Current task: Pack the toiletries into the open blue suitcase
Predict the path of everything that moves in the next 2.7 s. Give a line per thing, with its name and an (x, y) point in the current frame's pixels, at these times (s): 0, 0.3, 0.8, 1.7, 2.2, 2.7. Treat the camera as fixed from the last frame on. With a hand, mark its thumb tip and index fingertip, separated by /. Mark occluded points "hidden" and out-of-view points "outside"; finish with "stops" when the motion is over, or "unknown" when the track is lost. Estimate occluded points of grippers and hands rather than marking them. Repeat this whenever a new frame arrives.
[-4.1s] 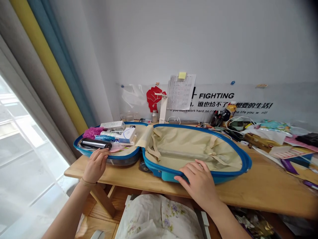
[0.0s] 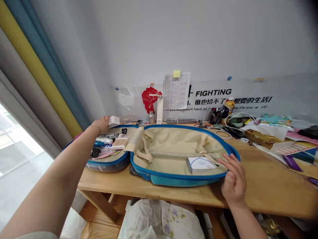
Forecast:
long white carton: (111, 121) (149, 120) (178, 161) (171, 167) stops
black cylindrical bottle: (95, 153) (95, 153) (95, 153) (95, 153) (90, 154) (151, 155)
left hand: (110, 126)/(110, 119) (142, 126)/(147, 114) (175, 163)/(182, 149) (155, 137)/(159, 133) (85, 157)/(94, 149) (150, 154)/(154, 134)

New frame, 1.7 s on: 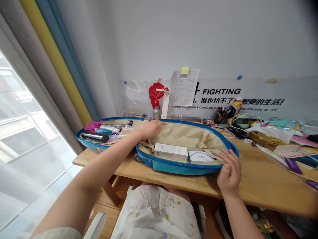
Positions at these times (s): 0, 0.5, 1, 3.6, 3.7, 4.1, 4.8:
black cylindrical bottle: (95, 137) (100, 138) (156, 135) (172, 158) stops
pack of cotton swabs: (126, 131) (126, 131) hidden hidden (128, 131) (182, 139) (205, 156)
left hand: (159, 129)/(163, 125) (95, 141)/(103, 135) (154, 141)/(159, 124) unknown

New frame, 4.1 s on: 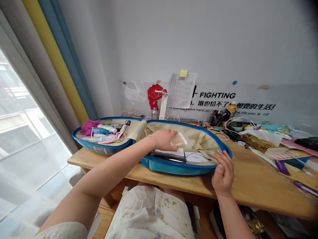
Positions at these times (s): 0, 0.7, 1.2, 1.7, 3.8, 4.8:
pack of cotton swabs: (179, 139) (201, 157) (196, 156) stops
small blue bottle: (100, 131) (100, 131) (100, 131) (103, 130) hidden (189, 145)
left hand: (177, 147)/(177, 132) (199, 165)/(199, 152) (167, 133)/(169, 130) (99, 132)/(103, 125) unknown

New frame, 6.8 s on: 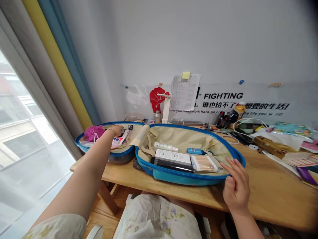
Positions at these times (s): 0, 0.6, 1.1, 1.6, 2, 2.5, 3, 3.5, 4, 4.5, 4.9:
small clear bottle: (118, 129) (127, 119) (169, 139) (168, 142) (168, 145) (164, 144) stops
toothpaste tube: (117, 140) (117, 140) (117, 140) (117, 140) (117, 140) (117, 140) (113, 140) (111, 140) (112, 134) (169, 126) (198, 142)
left hand: (124, 132)/(123, 128) (129, 123)/(128, 117) (173, 143)/(175, 136) unknown

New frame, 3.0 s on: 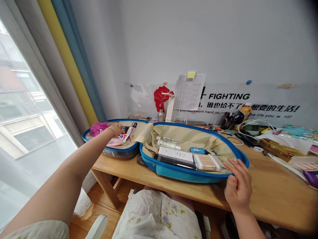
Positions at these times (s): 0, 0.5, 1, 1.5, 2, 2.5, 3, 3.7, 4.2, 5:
toothpaste tube: (120, 135) (118, 135) (119, 129) (174, 123) (202, 141) (201, 144) (201, 146) (195, 145) stops
beige cosmetic tube: hidden hidden hidden hidden (117, 132) (117, 132) (117, 132) (117, 130) (133, 116) (172, 146)
left hand: (117, 137)/(124, 134) (116, 137)/(120, 133) (118, 131)/(118, 129) (166, 126)/(168, 121) (196, 141)/(202, 139) unknown

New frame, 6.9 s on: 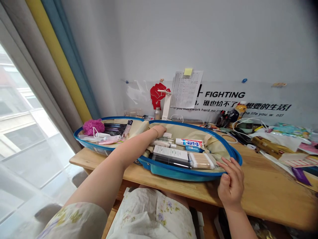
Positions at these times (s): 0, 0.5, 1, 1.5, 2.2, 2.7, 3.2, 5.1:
small white tube: (102, 135) (102, 135) (104, 135) (112, 119) (162, 139) (160, 140) stops
left hand: (166, 135)/(165, 132) (159, 121)/(160, 119) (101, 138)/(106, 135) (115, 122)/(114, 120) (160, 140)/(161, 138) (139, 114)/(140, 116) (109, 139)/(114, 137) (119, 139)/(118, 136)

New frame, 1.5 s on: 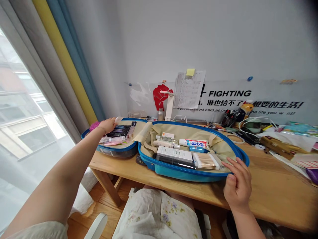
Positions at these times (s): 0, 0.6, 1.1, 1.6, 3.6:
small white tube: (117, 121) (166, 140) (163, 141) stops
left hand: (119, 123)/(118, 122) (163, 141)/(164, 139) (142, 116)/(144, 118) (114, 140)/(119, 138) (124, 141)/(122, 137)

